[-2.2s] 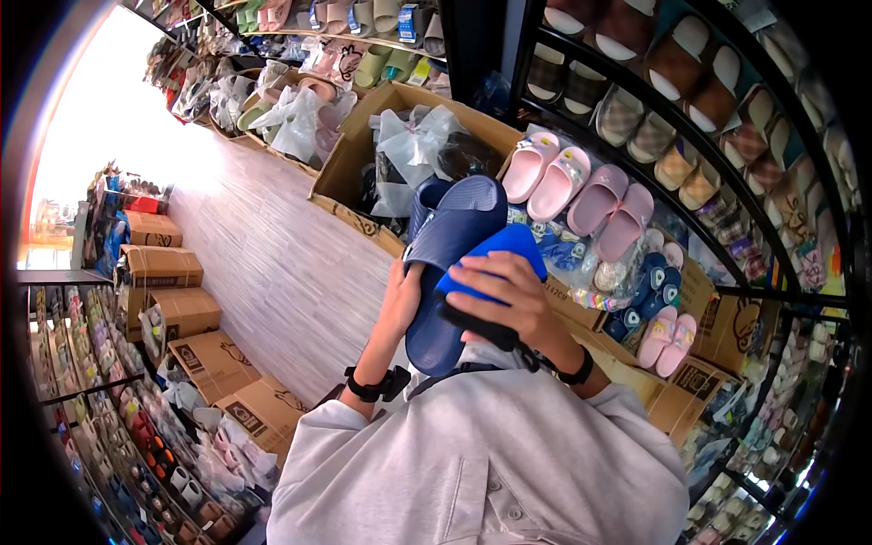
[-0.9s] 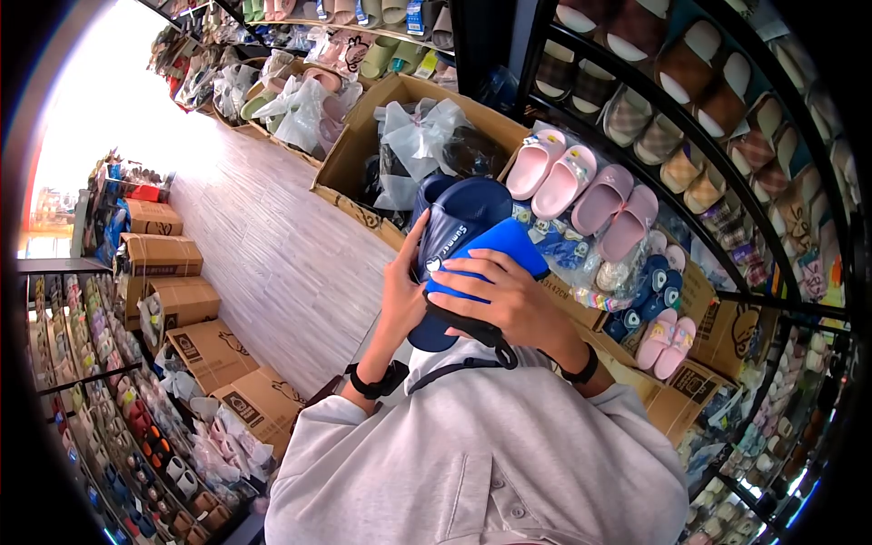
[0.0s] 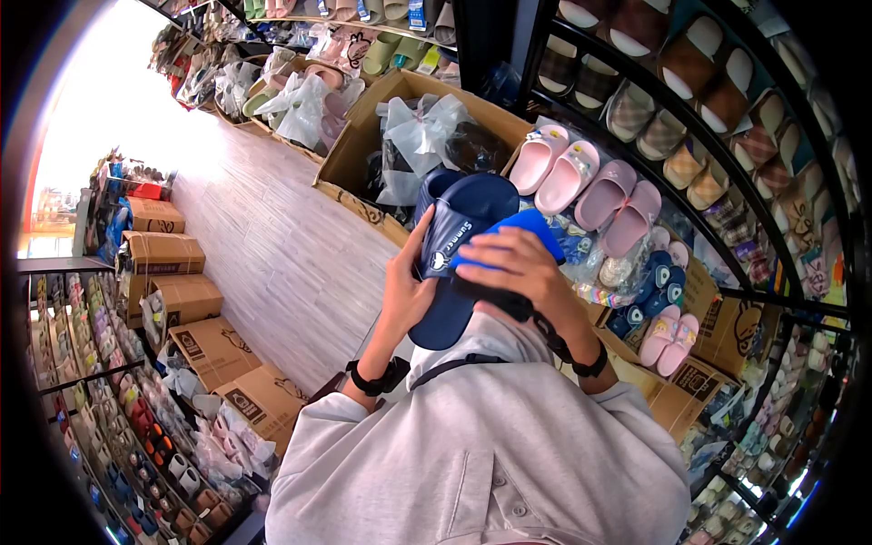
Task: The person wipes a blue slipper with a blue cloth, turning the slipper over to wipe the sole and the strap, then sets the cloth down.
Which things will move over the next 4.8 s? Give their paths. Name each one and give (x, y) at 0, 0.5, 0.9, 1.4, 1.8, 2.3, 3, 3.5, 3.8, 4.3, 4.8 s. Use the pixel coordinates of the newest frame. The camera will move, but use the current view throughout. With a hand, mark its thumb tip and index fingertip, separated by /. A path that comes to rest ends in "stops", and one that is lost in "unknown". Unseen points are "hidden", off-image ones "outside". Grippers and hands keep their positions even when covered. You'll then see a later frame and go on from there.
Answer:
navy blue slipper: (454, 256) (456, 258) (456, 257) (454, 253) (454, 255) (448, 257) (448, 261) (446, 262) (445, 260) (437, 258) (436, 261)
left hand: (436, 261)/(429, 201) (429, 268)/(433, 201) (429, 269)/(434, 201) (432, 267)/(435, 200) (431, 268)/(435, 202) (425, 273)/(425, 204) (420, 265)/(425, 203) (425, 263)/(431, 202) (423, 262)/(427, 210) (423, 243)/(434, 235) (432, 244)/(441, 235)
right hand: (474, 297)/(462, 264) (475, 281)/(469, 242) (469, 303)/(459, 268) (469, 309)/(455, 274) (467, 300)/(458, 266) (460, 300)/(452, 264) (470, 281)/(466, 242) (467, 295)/(469, 254) (466, 293)/(469, 249) (447, 313)/(444, 269) (451, 311)/(446, 269)

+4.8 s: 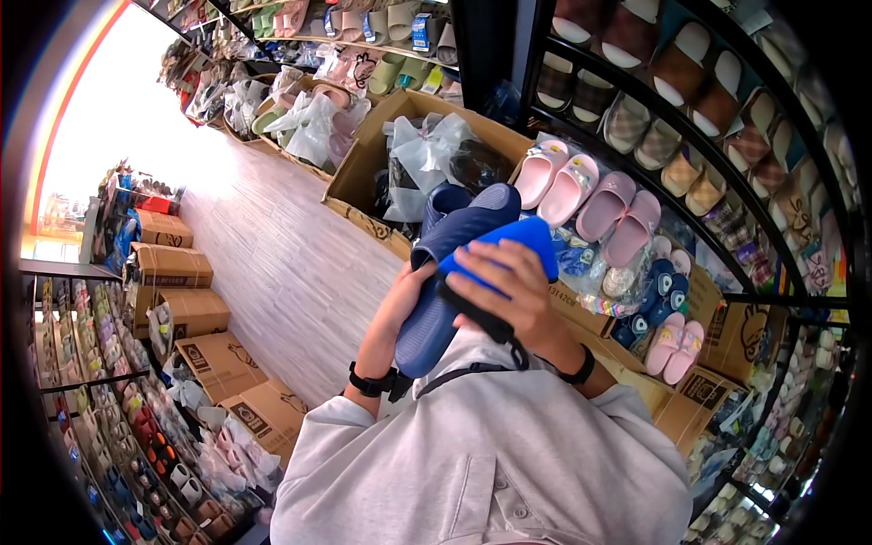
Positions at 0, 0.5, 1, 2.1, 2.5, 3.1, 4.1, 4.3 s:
navy blue slipper: (441, 271) (442, 281) (441, 272) (443, 273) (445, 268) (449, 260) (432, 247) (423, 248)
bright blue cloth with black edge: (503, 260) (505, 262) (492, 272) (506, 259) (493, 266) (507, 237) (425, 255) (434, 218)
left hand: (437, 255)/(446, 246) (437, 263)/(440, 251) (430, 249)/(444, 241) (421, 250)/(431, 246) (425, 250)/(428, 242) (442, 249)/(452, 241) (416, 232)/(431, 237) (414, 227)/(434, 234)
right hand: (455, 313)/(450, 272) (456, 314)/(455, 272) (454, 326)/(444, 290) (466, 299)/(464, 258) (464, 327)/(447, 293) (468, 289)/(458, 246) (399, 325)/(376, 288) (400, 267)/(388, 230)

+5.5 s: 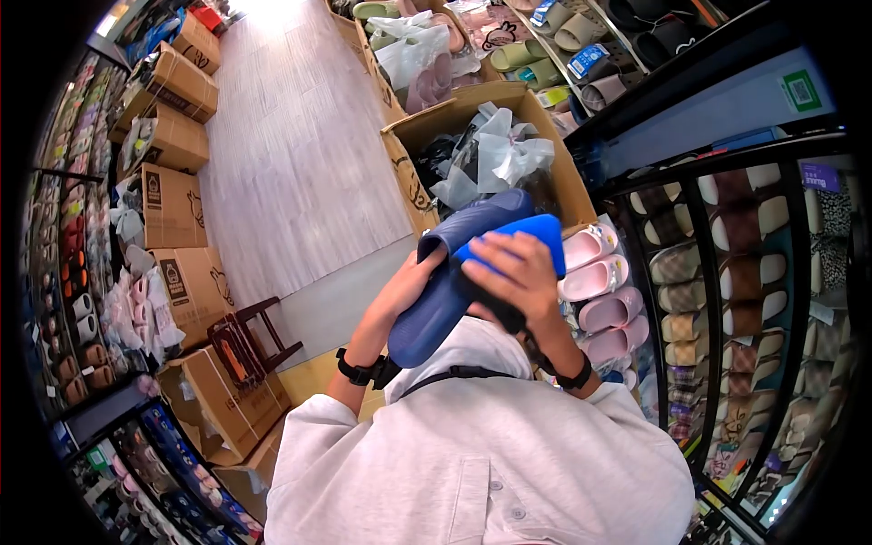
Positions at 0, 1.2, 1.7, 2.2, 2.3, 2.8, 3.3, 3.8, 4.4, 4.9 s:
navy blue slipper: (448, 272) (455, 320) (452, 324) (457, 336) (457, 338) (454, 341) (459, 335) stops
bright blue cloth with black edge: (514, 255) (523, 325) (515, 339) (526, 332) (530, 331) (514, 354) (521, 346) (528, 329) stops
left hand: (443, 235)/(455, 239) (455, 309)/(458, 290) (448, 318)/(453, 297) (455, 320)/(454, 300) (456, 323)/(454, 303) (451, 328)/(451, 306) (448, 310)/(455, 299) stops
right hand: (468, 298)/(467, 261) (479, 362)/(473, 339) (484, 386)/(470, 371) (497, 374)/(486, 356) (495, 370)/(487, 350) (493, 394)/(479, 382) (496, 390)/(483, 376) (503, 367)/(494, 352) stops

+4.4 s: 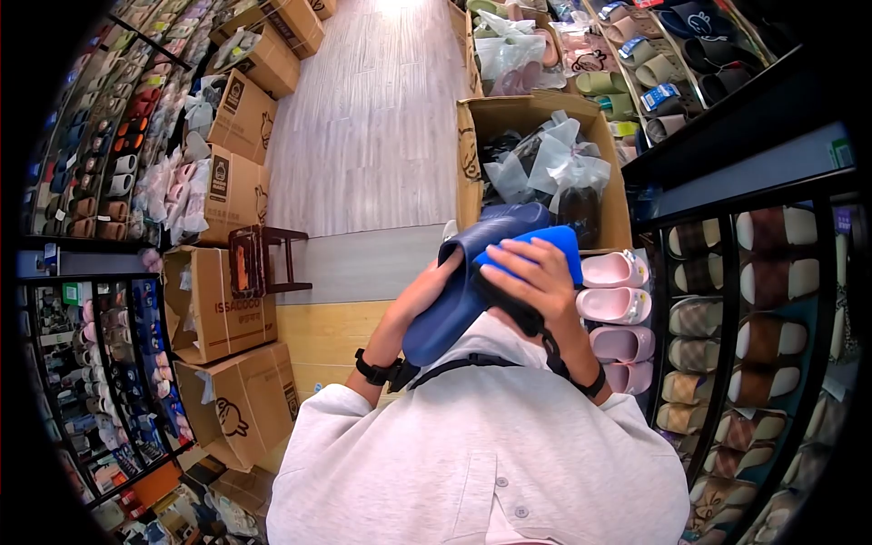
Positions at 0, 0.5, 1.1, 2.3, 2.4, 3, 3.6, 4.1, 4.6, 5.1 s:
navy blue slipper: (465, 279) (464, 280) (462, 288) (457, 286) (463, 287) (472, 284) (470, 271) (479, 279) (492, 279) (502, 270)
bright blue cloth with black edge: (533, 263) (532, 261) (539, 259) (526, 253) (536, 252) (535, 256) (526, 265) (552, 301) (557, 302) (559, 296)
left hand: (461, 241)/(472, 248) (459, 239)/(471, 246) (458, 247)/(469, 252) (457, 256)/(472, 261) (465, 259)/(476, 261) (468, 263)/(473, 262) (451, 251)/(464, 246) (458, 263)/(469, 228) (468, 255)/(479, 251) (458, 249)/(465, 252)
right hand: (488, 301)/(486, 267) (494, 297)/(489, 262) (493, 297)/(492, 260) (484, 289)/(479, 253) (496, 266)/(497, 230) (499, 270)/(503, 231) (498, 290)/(495, 252) (549, 261)/(537, 237) (551, 263)/(539, 259) (560, 253)/(548, 248)

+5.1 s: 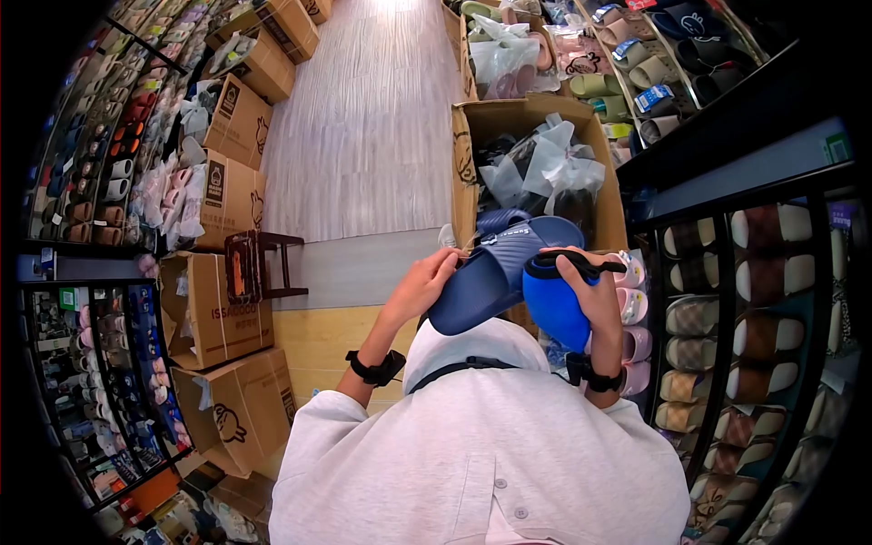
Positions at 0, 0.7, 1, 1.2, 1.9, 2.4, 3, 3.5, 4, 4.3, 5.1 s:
navy blue slipper: (499, 272) (481, 276) stops
bright blue cloth with black edge: (556, 297) (536, 302) (556, 261) (539, 249) (511, 266) (520, 264) (535, 260) (531, 265) (518, 273) (538, 255) (537, 252)
left hand: (455, 252)/(462, 255) (463, 266)/(468, 269) (462, 266)/(464, 258) (469, 272)/(472, 259) (460, 273)/(470, 258) (462, 272)/(470, 259) (464, 275)/(469, 268) (462, 275)/(468, 266) stops
right hand: (556, 254)/(544, 250) (525, 267)/(517, 258) (559, 234)/(559, 216) (498, 269)/(505, 241) (476, 314)/(467, 286) (485, 298)/(476, 269) (500, 269)/(501, 242) (489, 285)/(490, 255) (483, 311)/(475, 285) (496, 280)/(498, 248) (502, 275)/(499, 243)

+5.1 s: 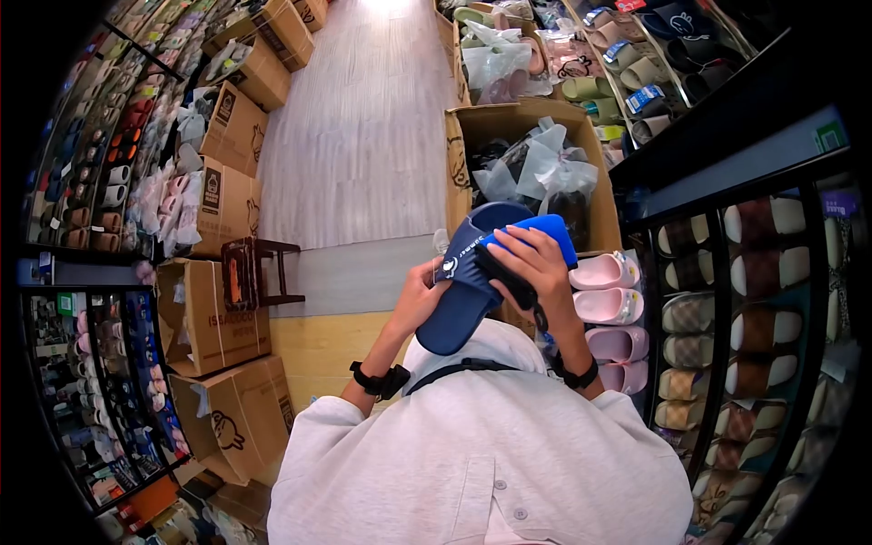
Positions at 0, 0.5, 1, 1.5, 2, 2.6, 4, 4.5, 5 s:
navy blue slipper: (471, 275) (474, 272) (476, 263) (472, 265) (465, 263) (456, 259) (457, 269) stops
bright blue cloth with black edge: (530, 251) (528, 260) (514, 268) (518, 266) (502, 278) (497, 272) (518, 254) stops
left hand: (451, 273)/(459, 259) (460, 269)/(465, 258) (460, 264)/(465, 246) (457, 262)/(459, 229) (450, 253)/(457, 247) (442, 247)/(453, 245) (452, 253)/(464, 255) stops
right hand: (495, 274)/(492, 242) (493, 281)/(491, 249) (482, 307)/(470, 284) (484, 310)/(480, 280) (475, 314)/(457, 304) (469, 308)/(449, 292) (491, 289)/(474, 270) (491, 292)/(471, 273) (480, 288)/(475, 259)

